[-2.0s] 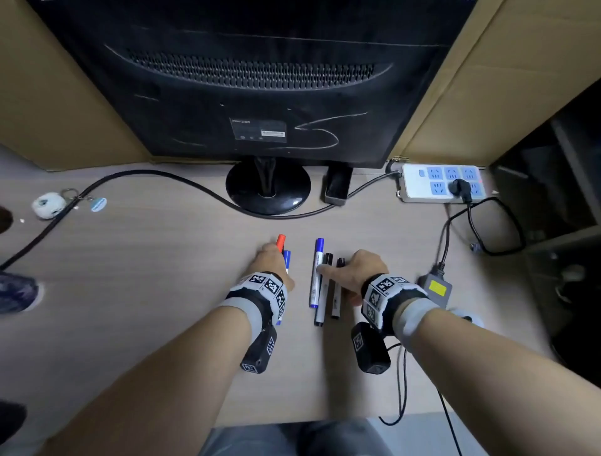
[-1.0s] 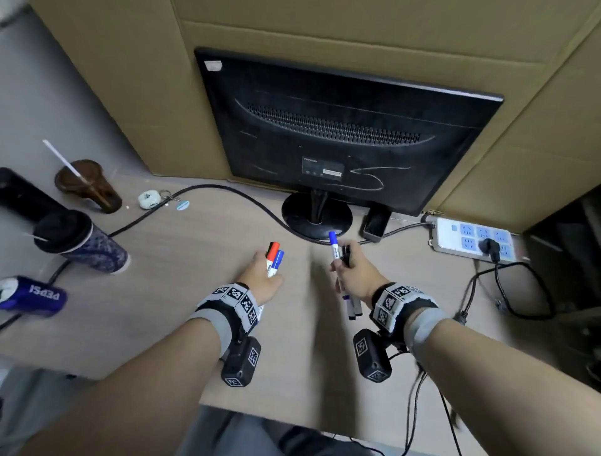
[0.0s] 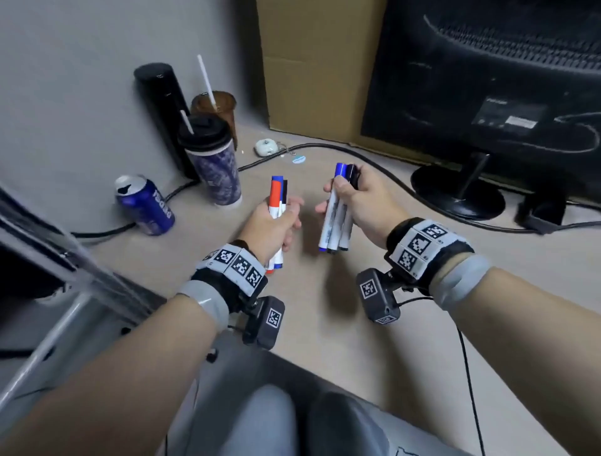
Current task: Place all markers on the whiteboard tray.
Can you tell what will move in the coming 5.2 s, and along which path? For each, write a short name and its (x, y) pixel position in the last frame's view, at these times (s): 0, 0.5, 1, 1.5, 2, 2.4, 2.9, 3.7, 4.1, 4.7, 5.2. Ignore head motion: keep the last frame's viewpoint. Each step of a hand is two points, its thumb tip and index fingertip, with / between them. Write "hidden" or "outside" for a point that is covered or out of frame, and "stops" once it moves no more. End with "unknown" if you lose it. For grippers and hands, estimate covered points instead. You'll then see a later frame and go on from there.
red-capped marker: (273, 226) (26, 336) hidden hidden hidden hidden hidden hidden hidden hidden hidden
blue-capped marker: (279, 223) (35, 326) hidden hidden hidden hidden hidden hidden hidden hidden hidden
black-capped marker: (283, 221) (45, 319) hidden hidden hidden hidden hidden hidden hidden hidden hidden
blue-capped marker: (332, 207) (139, 275) outside hidden hidden hidden hidden hidden hidden hidden hidden
black-capped marker: (341, 210) (155, 276) outside hidden hidden hidden hidden hidden hidden hidden hidden
black-capped marker: (348, 212) (168, 282) outside hidden hidden hidden hidden hidden hidden hidden hidden
left hand: (296, 205)/(301, 207) (52, 293)/(80, 290) unknown
right hand: (339, 179)/(337, 176) (122, 233)/(121, 237) outside unknown

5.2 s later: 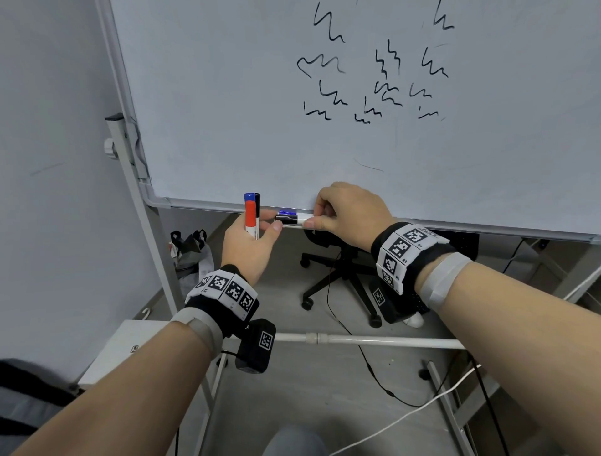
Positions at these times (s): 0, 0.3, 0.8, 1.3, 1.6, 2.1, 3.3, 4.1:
red-capped marker: (251, 233) (251, 233) (243, 228) (254, 230) (244, 224) (250, 230) (301, 237) (331, 243)
blue-capped marker: (252, 228) (251, 228) (242, 222) (259, 225) (245, 219) (250, 225) (311, 233) (338, 241)
black-capped marker: (257, 228) (257, 228) (246, 226) (262, 230) (249, 221) (254, 225) (339, 243) (422, 211)
black-capped marker: hidden hidden (339, 192) (318, 212) (314, 205) (312, 214) hidden (321, 216)
left hand: (277, 219)/(275, 213) (277, 219)/(274, 213) (269, 212)/(270, 210) (285, 209)/(286, 212) (265, 204)/(270, 198) (267, 216)/(272, 217) (335, 216)/(345, 222) (358, 226)/(366, 239)
right hand: (303, 222)/(321, 216) (311, 204)/(323, 196) (330, 191)/(320, 181) (303, 223)/(307, 208) (310, 212)/(312, 200) (311, 214)/(309, 208) (332, 194)/(324, 201) (395, 213)/(397, 204)

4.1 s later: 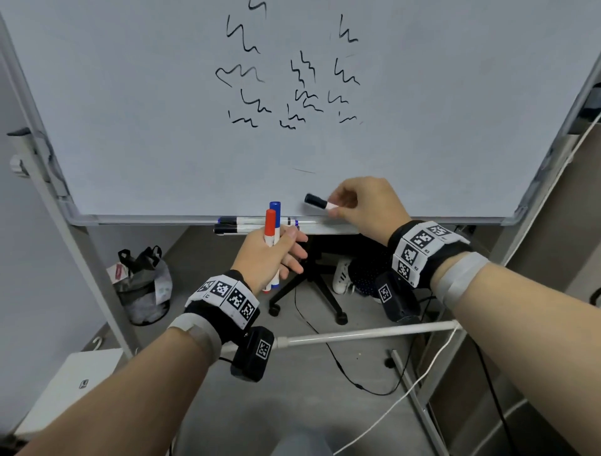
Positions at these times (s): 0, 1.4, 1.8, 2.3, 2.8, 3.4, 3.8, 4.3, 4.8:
red-capped marker: (269, 246) (282, 255) (291, 255) (276, 255) (274, 257) (301, 252) (338, 184) (330, 217) (329, 219)
blue-capped marker: (276, 244) (292, 250) (318, 211) (335, 223) (331, 229) stops
black-capped marker: (335, 208) (332, 229) (332, 229) (332, 229) (332, 229) (332, 229) (332, 229) hidden hidden
left hand: (293, 227)/(304, 239) (312, 233)/(323, 251) (322, 233)/(333, 242) (308, 235)/(289, 257) (307, 238)/(293, 256) (318, 255)/(325, 260) (313, 250)/(321, 248) (296, 240)/(296, 242) (296, 239)/(295, 241)
right hand: (330, 212)/(331, 203) (303, 214)/(294, 209) (329, 192)/(322, 187) (327, 225)/(324, 217) (324, 228)/(318, 222) (302, 235)/(300, 226) (332, 186)/(325, 167) (321, 216)/(315, 209) (320, 220)/(313, 212)

